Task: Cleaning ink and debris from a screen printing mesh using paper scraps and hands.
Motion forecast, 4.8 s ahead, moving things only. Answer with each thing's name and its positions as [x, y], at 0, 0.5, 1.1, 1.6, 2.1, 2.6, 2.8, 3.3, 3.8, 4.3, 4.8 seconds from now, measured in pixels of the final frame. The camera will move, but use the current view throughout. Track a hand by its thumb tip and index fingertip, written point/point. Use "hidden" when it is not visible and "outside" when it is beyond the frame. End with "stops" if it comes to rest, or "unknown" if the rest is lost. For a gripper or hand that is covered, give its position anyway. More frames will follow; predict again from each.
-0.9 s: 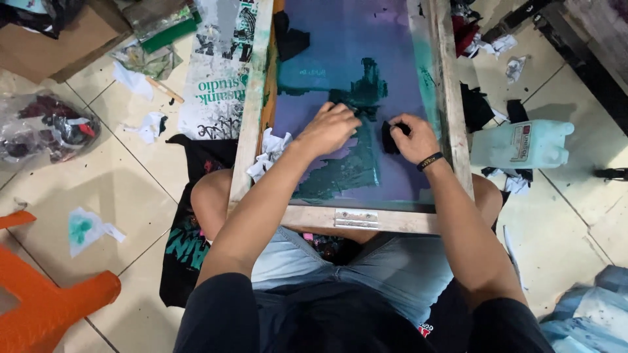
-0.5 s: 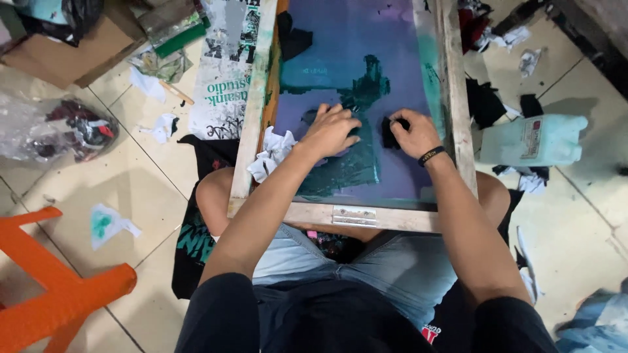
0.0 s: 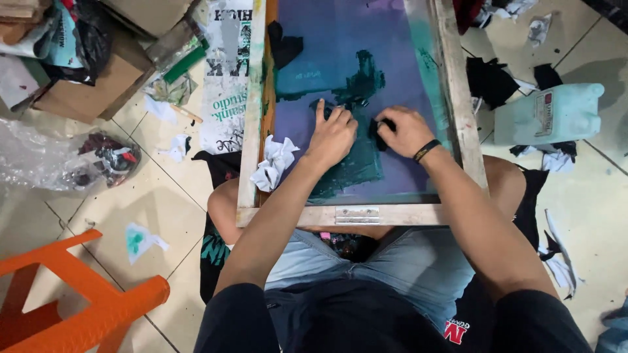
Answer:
dark ink-covered piece of tape: [341, 102] [332, 98] [325, 99] [327, 98] [332, 99] [332, 97] [332, 96] [325, 96] [327, 96] [346, 121] [335, 136]
left hand: [351, 128]/[350, 128] [352, 127]/[351, 126] [342, 130]/[344, 127] [351, 131]/[346, 130] [347, 125]/[346, 128] [345, 131]/[346, 124] [347, 131]/[346, 128] [339, 128]/[340, 126] [339, 127]/[341, 125] [338, 114]/[342, 108] [331, 124]/[330, 122]
right hand: [380, 123]/[375, 118] [383, 120]/[379, 115] [383, 119]/[380, 115] [383, 120]/[380, 116] [385, 119]/[381, 115] [384, 119]/[380, 115] [384, 118]/[381, 114] [384, 118]/[380, 113] [383, 119]/[380, 115] [381, 122]/[378, 120] [393, 116]/[390, 114]

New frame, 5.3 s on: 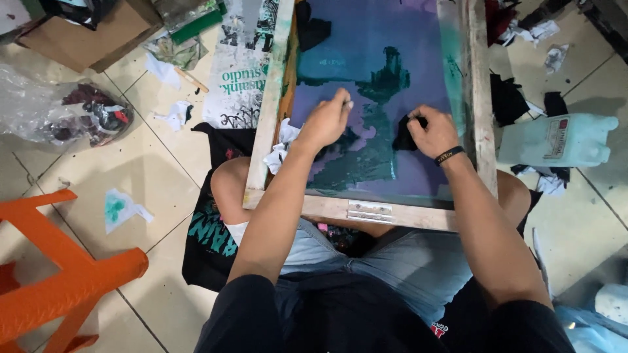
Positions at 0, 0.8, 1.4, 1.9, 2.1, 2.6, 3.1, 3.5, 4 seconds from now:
black cloth scrap: [405, 134] [411, 123] [405, 129] [410, 123] [414, 114] [406, 121] [405, 122] [405, 124] [400, 127]
dark ink-covered piece of tape: [341, 142] [328, 56] stops
left hand: [347, 110]/[349, 106] [376, 136]/[380, 106] [367, 122]/[363, 100] [364, 116]/[357, 93] [377, 129]/[378, 108] [380, 103]/[375, 81] [350, 106]/[359, 93] [353, 91]/[357, 87] [354, 90]/[358, 91]
right hand: [413, 120]/[411, 116] [422, 108]/[418, 104] [414, 115]/[413, 110] [421, 108]/[420, 104] [426, 103]/[425, 98] [404, 120]/[407, 109] [404, 121]/[405, 110] [403, 123]/[404, 113] [397, 121]/[398, 114]

